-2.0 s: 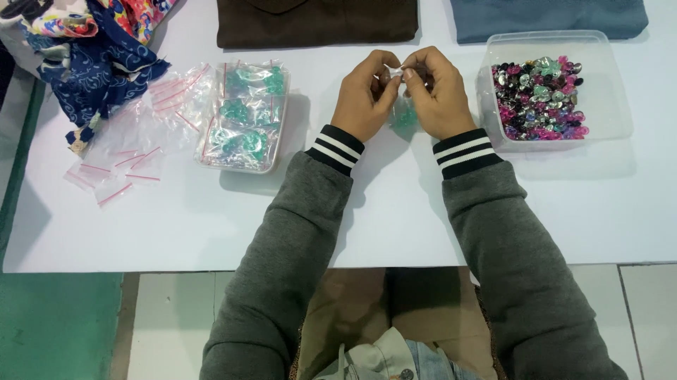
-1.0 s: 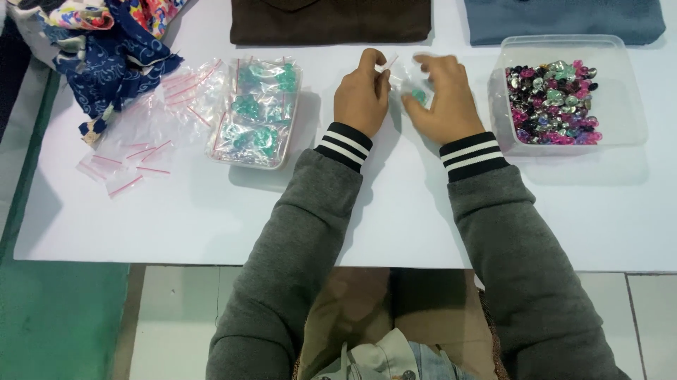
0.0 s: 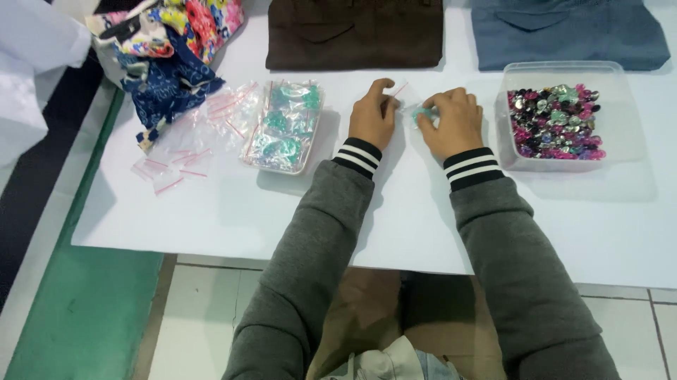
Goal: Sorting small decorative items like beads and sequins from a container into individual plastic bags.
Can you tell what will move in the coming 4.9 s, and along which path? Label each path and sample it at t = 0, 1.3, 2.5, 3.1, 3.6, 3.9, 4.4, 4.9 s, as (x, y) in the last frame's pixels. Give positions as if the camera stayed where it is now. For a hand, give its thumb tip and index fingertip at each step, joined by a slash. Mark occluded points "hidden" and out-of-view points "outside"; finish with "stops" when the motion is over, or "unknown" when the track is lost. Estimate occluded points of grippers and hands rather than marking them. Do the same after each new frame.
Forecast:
small zip bag of green beads: (415, 106) (421, 100) (414, 111) (406, 148) (399, 173) (383, 178) (277, 115) (282, 116)
left hand: (394, 102)/(392, 83) (393, 89)/(393, 92) (387, 102)/(393, 94) (382, 143)/(372, 133) (369, 163)/(369, 163) (355, 171)/(351, 174) (260, 104)/(256, 110) (240, 100)/(222, 95)
right hand: (424, 116)/(428, 109) (420, 104)/(430, 85) (426, 107)/(431, 88) (403, 162)/(413, 132) (407, 181)/(415, 157) (390, 188)/(402, 162) (300, 114)/(315, 91) (331, 100)/(335, 84)

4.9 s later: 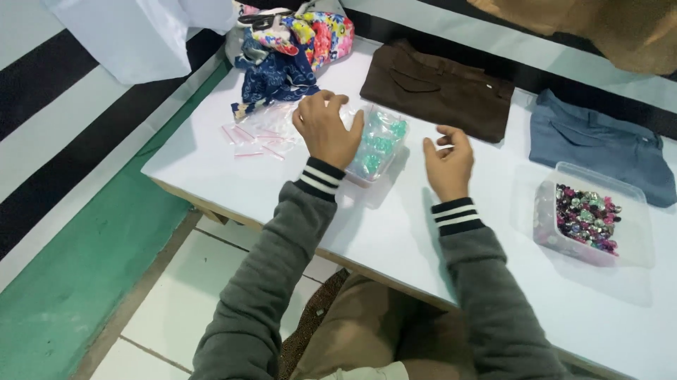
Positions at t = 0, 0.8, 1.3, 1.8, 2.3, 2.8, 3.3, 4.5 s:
left hand: (359, 114)/(345, 104) (475, 167)/(470, 169) (477, 166)/(475, 164) (557, 186)/(569, 171) (574, 208)/(580, 195) (576, 188)/(591, 188) (577, 190)/(580, 193) (586, 188)/(588, 177)
right hand: (428, 142)/(437, 131) (483, 184)/(483, 199) (470, 193)/(471, 211) (575, 180)/(574, 187) (576, 215)/(578, 219) (638, 205)/(616, 204) (589, 210)/(579, 204) (609, 194)/(579, 184)

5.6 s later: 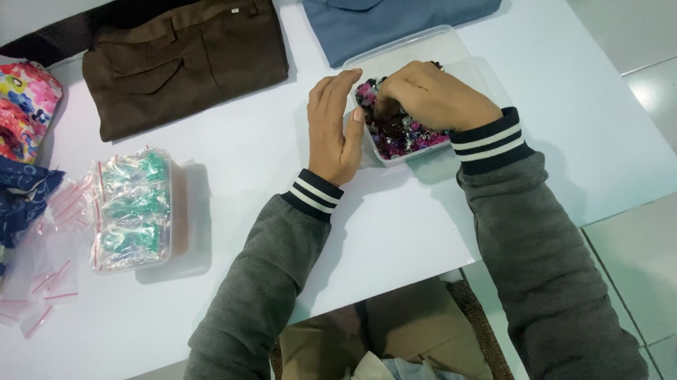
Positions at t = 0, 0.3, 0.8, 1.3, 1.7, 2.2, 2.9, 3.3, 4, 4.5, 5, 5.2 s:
left hand: (356, 108)/(361, 74) (355, 109)/(361, 76) (358, 112)/(364, 78) (358, 111)/(370, 89) (357, 113)/(368, 89) (365, 122)/(367, 128) (369, 96)/(388, 84) (375, 106)/(390, 111) (360, 101)/(381, 92) (374, 106)/(386, 100) (372, 104)/(386, 103) (372, 106)/(389, 96)
right hand: (387, 91)/(395, 123) (406, 60)/(386, 82) (372, 77)/(413, 105) (375, 89)/(406, 149) (376, 78)/(380, 82) (367, 90)/(404, 144) (415, 86)/(412, 109) (439, 78)/(429, 89) (424, 91)/(422, 93) (407, 108)/(413, 116) (432, 81)/(419, 77) (436, 96)/(407, 72)

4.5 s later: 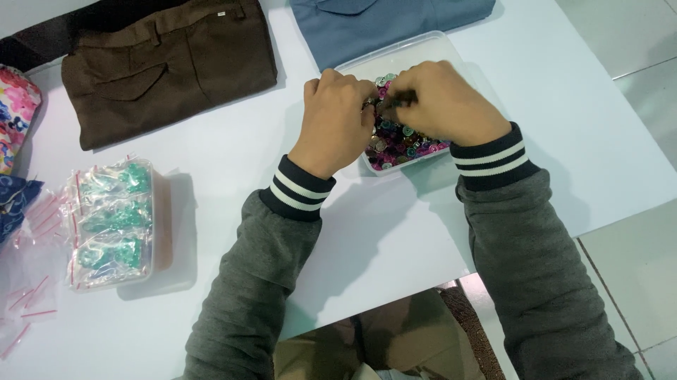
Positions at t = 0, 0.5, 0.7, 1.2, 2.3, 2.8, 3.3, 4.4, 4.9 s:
left hand: (361, 106)/(373, 101) (359, 105)/(374, 103) (359, 107)/(377, 96) (364, 109)/(368, 128) (361, 102)/(379, 97) (381, 101)/(387, 84) (375, 84)/(378, 84) (371, 94)/(376, 82) (368, 93)/(375, 82)
right hand: (395, 109)/(401, 117) (420, 81)/(407, 77) (425, 96)/(395, 72) (434, 66)/(418, 64) (411, 89)/(393, 86) (401, 84)/(384, 78) (404, 88)/(387, 85) (418, 82)/(399, 79) (390, 124)/(401, 128)

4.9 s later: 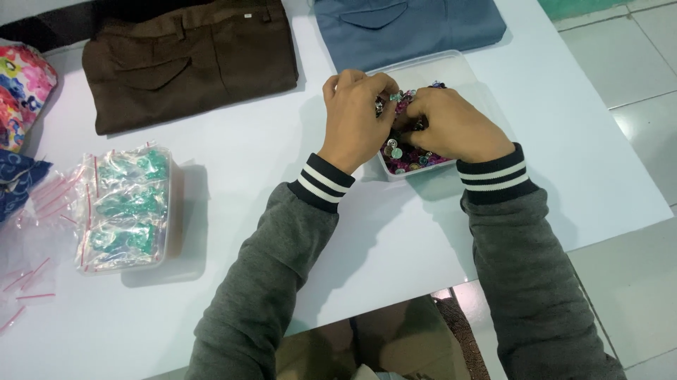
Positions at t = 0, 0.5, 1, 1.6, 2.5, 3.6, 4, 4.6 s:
left hand: (388, 104)/(396, 94) (391, 106)/(395, 92) (392, 98)/(396, 91) (388, 101)/(382, 101) (262, 144)/(262, 136) (254, 143)/(260, 125) (259, 148)/(259, 126) (260, 153)/(268, 168)
right hand: (405, 135)/(415, 140) (409, 132)/(407, 123) (410, 98)/(399, 86) (401, 88)/(405, 92) (281, 139)/(278, 132) (284, 141)/(279, 129) (284, 145)/(280, 131) (281, 157)/(299, 169)

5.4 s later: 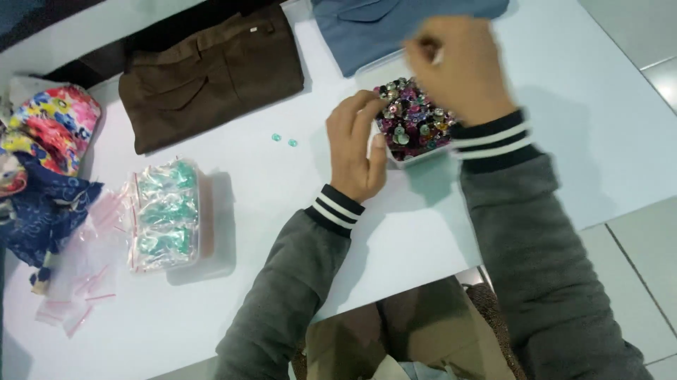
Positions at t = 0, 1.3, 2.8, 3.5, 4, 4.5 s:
left hand: (377, 135)/(387, 104) (369, 126)/(381, 121) stops
right hand: (406, 41)/(413, 60) (420, 75)/(416, 73) (431, 79)/(415, 70) (425, 93)/(417, 88) (417, 92)/(420, 87) (403, 75)/(419, 102)

